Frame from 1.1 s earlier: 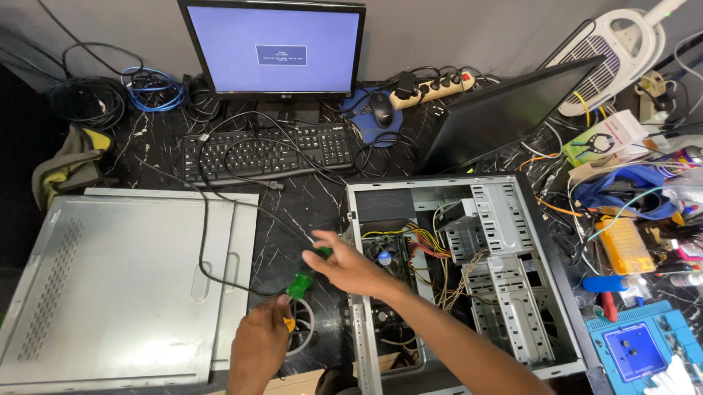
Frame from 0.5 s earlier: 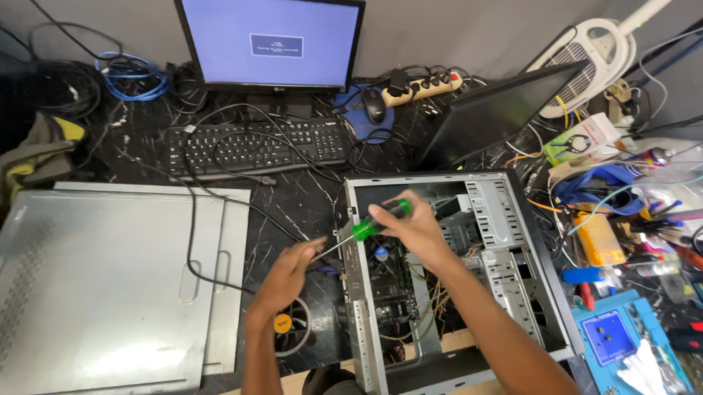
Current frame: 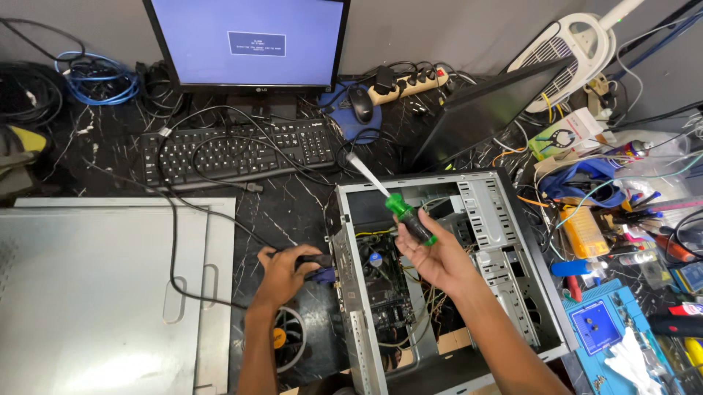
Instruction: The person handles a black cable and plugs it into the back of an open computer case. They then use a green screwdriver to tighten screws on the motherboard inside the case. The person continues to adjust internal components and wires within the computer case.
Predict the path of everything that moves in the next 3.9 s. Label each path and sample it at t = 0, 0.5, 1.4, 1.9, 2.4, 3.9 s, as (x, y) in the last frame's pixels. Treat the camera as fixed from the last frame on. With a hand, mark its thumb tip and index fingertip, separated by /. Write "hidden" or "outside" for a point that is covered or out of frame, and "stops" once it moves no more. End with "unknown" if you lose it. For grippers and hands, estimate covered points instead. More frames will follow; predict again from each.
left hand: (320, 266)/(322, 256) (316, 227)/(319, 224) (319, 229)/(324, 226) (324, 236)/(326, 233) (320, 230)/(322, 226) (319, 240)/(321, 230)
right hand: (421, 210)/(412, 221) (385, 206)/(394, 218) (380, 211)/(397, 214) stops

